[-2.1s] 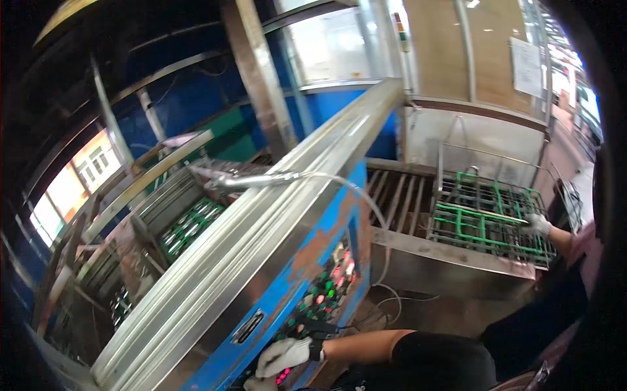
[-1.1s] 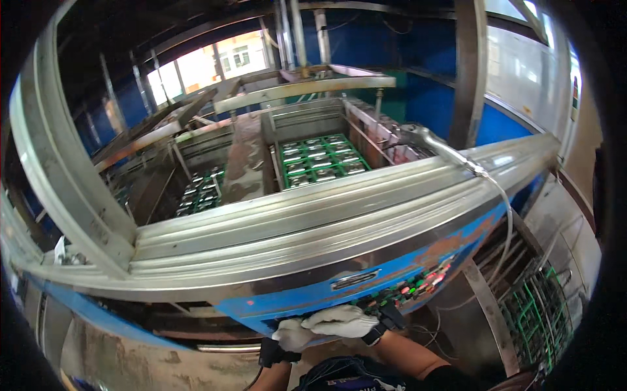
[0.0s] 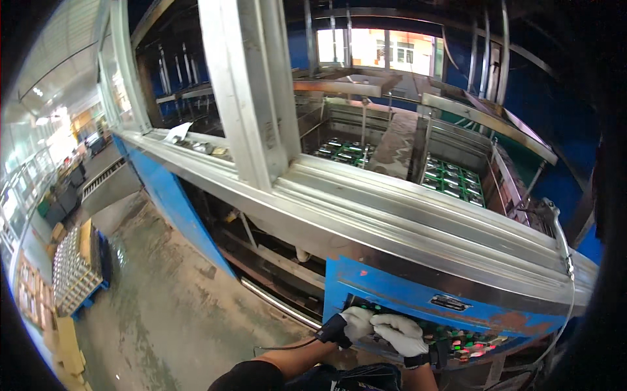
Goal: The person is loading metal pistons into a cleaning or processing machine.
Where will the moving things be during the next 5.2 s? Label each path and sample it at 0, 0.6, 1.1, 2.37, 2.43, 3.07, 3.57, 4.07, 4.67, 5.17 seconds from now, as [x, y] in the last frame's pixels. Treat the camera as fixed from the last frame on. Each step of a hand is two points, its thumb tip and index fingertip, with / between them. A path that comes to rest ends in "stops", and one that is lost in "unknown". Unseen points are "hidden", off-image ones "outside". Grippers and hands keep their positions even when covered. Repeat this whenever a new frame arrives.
left hand: [357, 324]/[355, 327] [367, 324]/[366, 323] [374, 311]/[361, 316] [370, 308]/[371, 310] [370, 308]/[372, 311] [388, 312]/[382, 313] [387, 308]/[383, 306] [385, 314]/[383, 311] [365, 305]/[369, 307] [368, 305]/[368, 307]
right hand: [378, 329]/[377, 321] [368, 321]/[368, 320] [370, 309]/[376, 306] [482, 334]/[479, 309] [520, 307]/[525, 269] [515, 230]/[518, 223] [515, 223]/[516, 215] [514, 228]/[516, 221] [498, 220]/[506, 207] [503, 223]/[513, 209]

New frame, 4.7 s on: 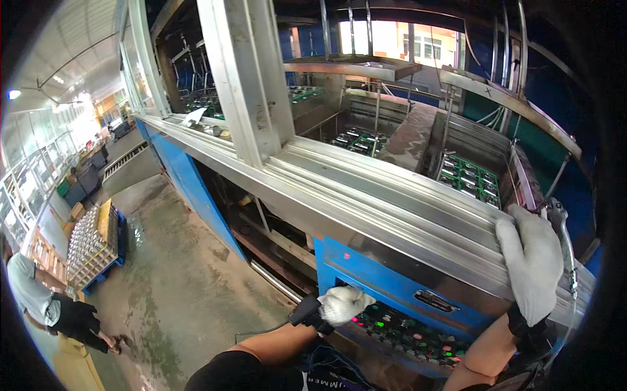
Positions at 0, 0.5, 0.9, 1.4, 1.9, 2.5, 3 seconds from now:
right hand: [506, 222]/[518, 211] [511, 226]/[525, 213] [512, 231]/[527, 215] [518, 234]/[528, 215] [521, 235]/[530, 218] [514, 236]/[528, 216] [513, 234]/[526, 215]

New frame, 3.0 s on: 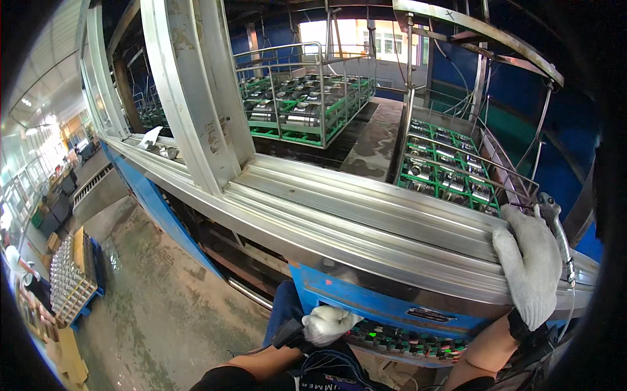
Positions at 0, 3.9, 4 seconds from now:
right hand: [503, 235]/[514, 212] [479, 224]/[487, 204] [486, 228]/[493, 205]

